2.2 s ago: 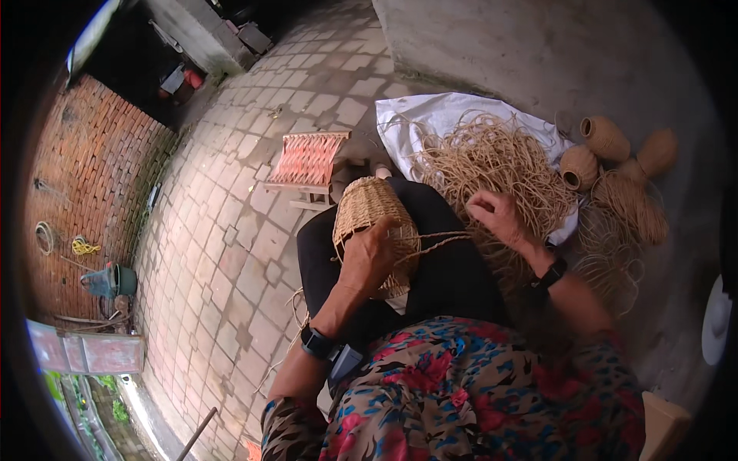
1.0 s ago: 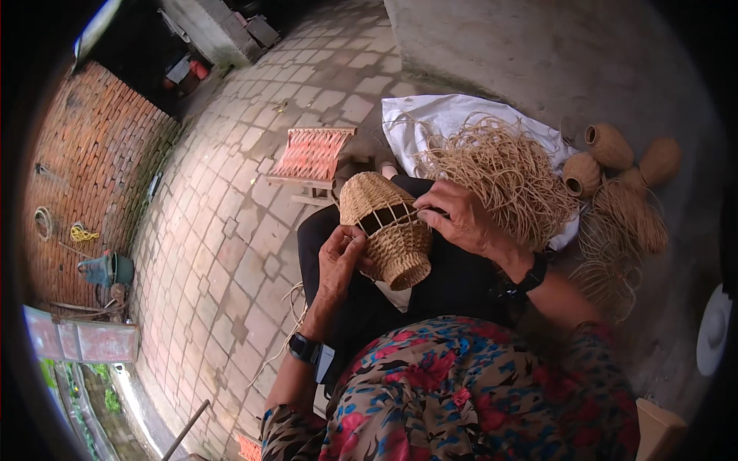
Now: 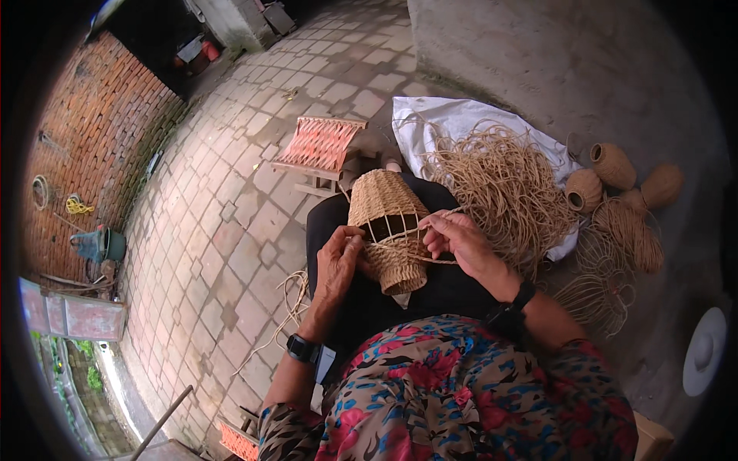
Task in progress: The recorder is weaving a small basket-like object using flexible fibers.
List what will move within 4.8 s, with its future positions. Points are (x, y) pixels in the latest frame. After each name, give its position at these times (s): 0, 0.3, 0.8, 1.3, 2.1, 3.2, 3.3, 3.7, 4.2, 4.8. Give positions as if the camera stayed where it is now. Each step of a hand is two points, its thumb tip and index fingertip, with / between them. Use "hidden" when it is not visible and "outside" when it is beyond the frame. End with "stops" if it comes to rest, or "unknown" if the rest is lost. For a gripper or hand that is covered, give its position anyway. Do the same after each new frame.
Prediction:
twisted fiber weaving strand: (417, 230) (423, 218) (419, 192) (431, 217) (425, 221) (425, 233) (441, 236) (413, 236) (415, 239) (403, 228)
left hand: (357, 236)/(361, 237) (391, 234)/(388, 232) (394, 234)/(386, 226) (396, 236)/(389, 230) (388, 235)/(387, 227) (401, 236)/(403, 232) (404, 235)/(404, 232) (380, 231)/(383, 224) (382, 236)/(387, 233) (381, 237)/(387, 235)
right hand: (434, 217)/(425, 228) (439, 202)/(435, 209) (405, 223)/(403, 222) (444, 221)/(449, 217) (419, 226)/(428, 231) (429, 230)/(437, 224) (450, 230)/(458, 226) (415, 225)/(424, 225) stops

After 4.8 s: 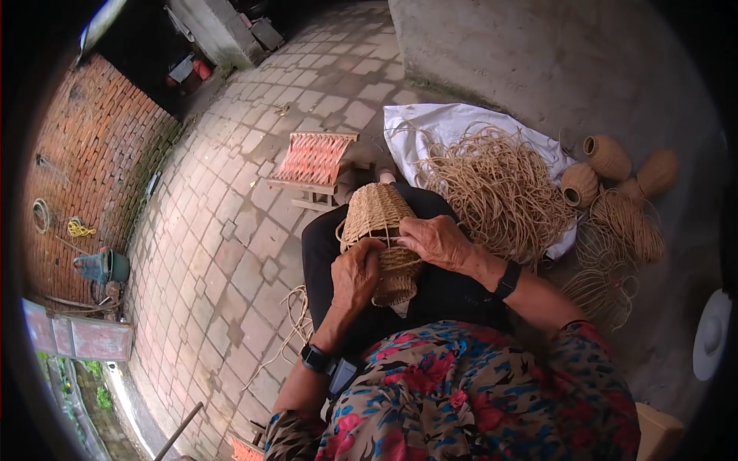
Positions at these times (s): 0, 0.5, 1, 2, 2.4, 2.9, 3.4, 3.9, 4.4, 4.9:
twisted fiber weaving strand: (395, 240) (452, 255) (411, 228) (421, 280) (421, 264) (455, 240) (444, 239) (423, 217) (438, 242) (429, 215)
left hand: (374, 250)/(379, 247) (368, 239)/(373, 232) (389, 244)/(393, 235) (360, 250)/(354, 242) (349, 254)/(342, 246) (348, 256)/(344, 248) (349, 252)/(344, 245) (383, 241)/(389, 229) (359, 239)/(360, 231) (384, 243)/(393, 237)
right hand: (409, 238)/(416, 231) (534, 221)/(538, 225) (412, 244)/(421, 247) (417, 235)/(425, 224) (433, 227)/(437, 221) (494, 204)/(495, 196) (460, 234)/(466, 236) (446, 214)/(430, 217) (448, 238)/(446, 248) (409, 236)/(419, 238)

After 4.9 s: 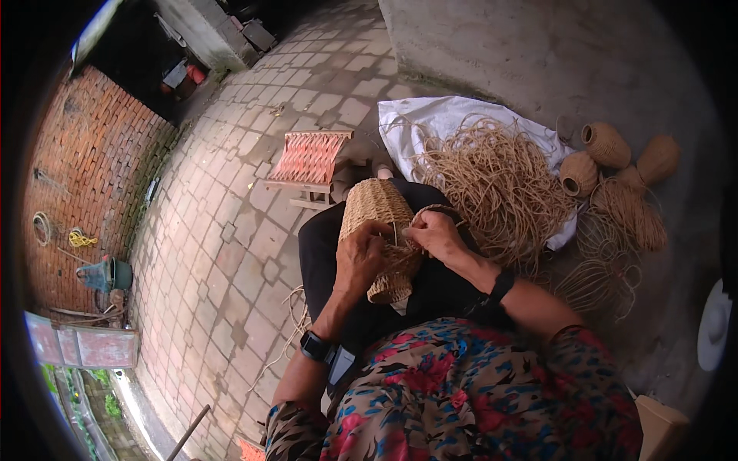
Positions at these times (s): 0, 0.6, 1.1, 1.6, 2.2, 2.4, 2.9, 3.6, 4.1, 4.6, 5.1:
partly woven basket: (381, 235) (379, 237) (377, 233) (379, 235) (378, 205) (382, 222) (370, 218) (371, 229) (371, 227) (372, 227) (378, 230)
twisted fiber weaving strand: (423, 211) (412, 231) (459, 232) (422, 219) (408, 203) (404, 208) (397, 198) (428, 207) (455, 210) (402, 243) (400, 246)
left hand: (378, 241)/(387, 234) (355, 249)/(354, 239) (379, 241)/(384, 229) (371, 231)/(378, 219) (361, 218)/(357, 213) (366, 234)/(360, 230) (381, 242)/(372, 233) (352, 254)/(348, 246) (370, 236)/(367, 220) (386, 236)/(381, 224) (355, 240)/(353, 233)
right hand: (404, 232)/(415, 234) (420, 231)/(429, 237) (548, 203)/(553, 221) (416, 244)/(419, 239) (422, 198)/(428, 216) (418, 195)/(422, 208) (394, 215)/(401, 214) (456, 191)/(459, 201) (512, 185)/(508, 182) (403, 210)/(407, 203) (413, 204)/(418, 201)

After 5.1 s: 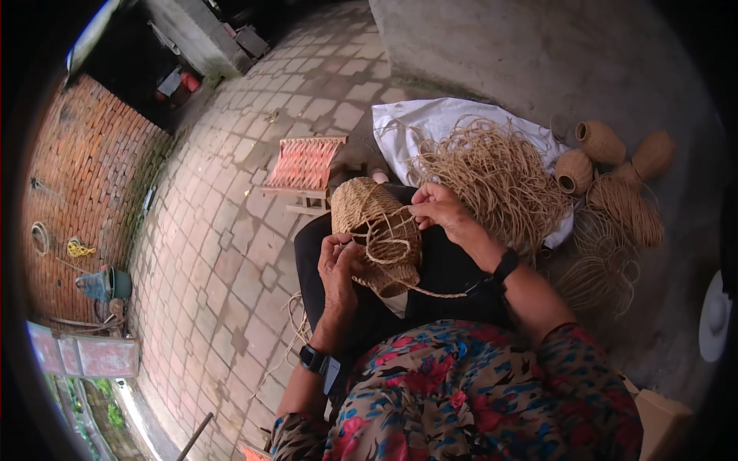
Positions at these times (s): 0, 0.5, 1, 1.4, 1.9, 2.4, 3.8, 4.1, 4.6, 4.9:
partly woven basket: (375, 234) (377, 237) (378, 236) (374, 240) (379, 242) (375, 243) (364, 220) (367, 224) stops
twisted fiber weaving strand: (398, 249) (374, 275) (448, 220) (444, 231) (399, 244) (406, 235) (406, 244) (396, 231) (408, 240) (441, 226)
left hand: (352, 245)/(350, 238) (334, 252)/(334, 249) (343, 255)/(334, 249) (352, 234)/(350, 224) (354, 244)/(354, 235) (379, 246)/(385, 238) (366, 248)/(373, 246) (377, 252)/(385, 251) (363, 253)/(374, 254) (358, 258)/(353, 252)
right hand: (409, 207)/(414, 204) (405, 228)/(413, 232) (506, 201)/(511, 209) (494, 200)/(494, 200) (411, 240)/(416, 238) (423, 233)/(419, 221) (413, 218)/(416, 229) (391, 232)/(402, 238) (419, 226)/(426, 230) (493, 199)/(494, 207)

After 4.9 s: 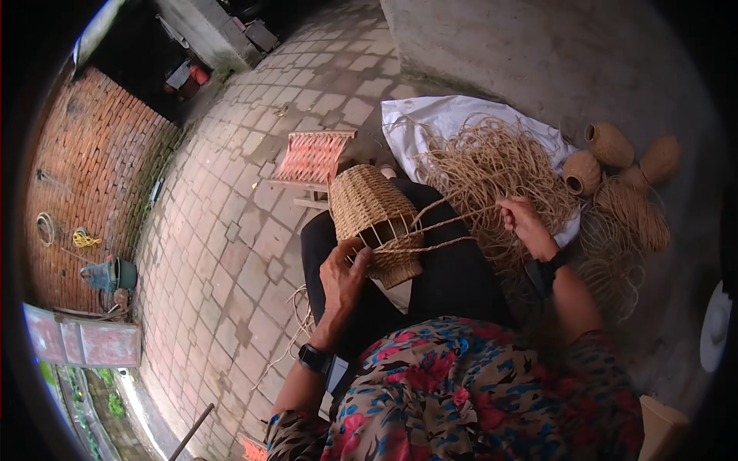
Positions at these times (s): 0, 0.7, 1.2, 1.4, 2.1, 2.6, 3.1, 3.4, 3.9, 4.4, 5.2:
partly woven basket: (375, 222) (374, 220) (378, 226) (383, 232) (380, 239) (379, 238) (380, 236) (376, 233) (386, 235) (378, 241) (379, 239)
twisted fiber weaving strand: (449, 222) (417, 234) (409, 244) (408, 228) (434, 229) (460, 238) (459, 237) (456, 236) (430, 219) (462, 242) (451, 231)
left hand: (364, 252)/(360, 246) (397, 237)/(399, 226) (372, 238)/(370, 230) (356, 249)/(352, 239) (354, 260)/(343, 251) (363, 255)/(359, 245) (375, 257)/(377, 249) (400, 252)/(404, 236) (365, 246)/(363, 235) (365, 250)/(358, 240) (379, 243)/(382, 230)
right hand: (502, 198)/(502, 206) (412, 219)/(415, 217) (410, 218)/(414, 224) (420, 206)/(425, 214) (447, 217)/(451, 225) (506, 237)/(510, 246) (505, 225)/(508, 233) (500, 221)/(502, 229) (454, 202)/(454, 204) (398, 229)/(401, 219) (484, 214)/(486, 219)

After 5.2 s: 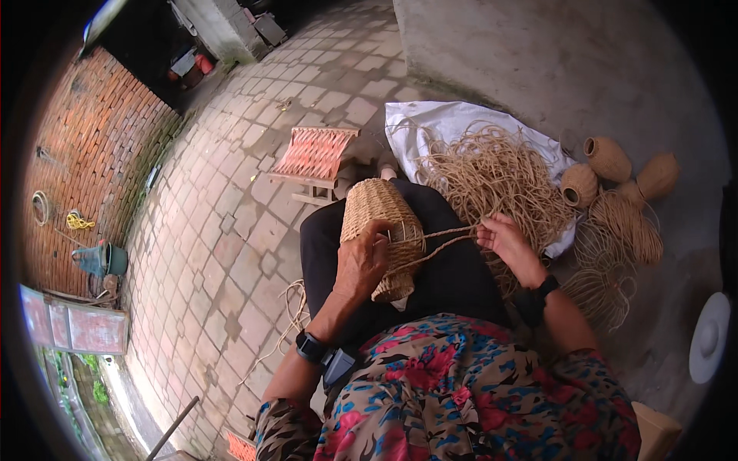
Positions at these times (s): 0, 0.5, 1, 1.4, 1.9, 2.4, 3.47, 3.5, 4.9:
twisted fiber weaving strand: (451, 233) (414, 213) (440, 229) (452, 230) (426, 199) (422, 230) (412, 230) (412, 230) (433, 232)
left hand: (381, 240)/(385, 227) (385, 238)/(383, 224) (364, 241)/(360, 230) (391, 236)/(399, 224) (388, 233)/(389, 222) (362, 241)/(357, 232) (390, 238)/(389, 223) (389, 238)/(388, 224) (385, 232)/(390, 226)
right hand: (485, 218)/(486, 224) (407, 230)/(417, 221) (465, 225)/(466, 223) (480, 220)/(482, 222) (413, 227)/(420, 218) (442, 223)/(444, 218) (417, 231)/(424, 224) (419, 230)/(425, 224) (447, 226)/(446, 232)

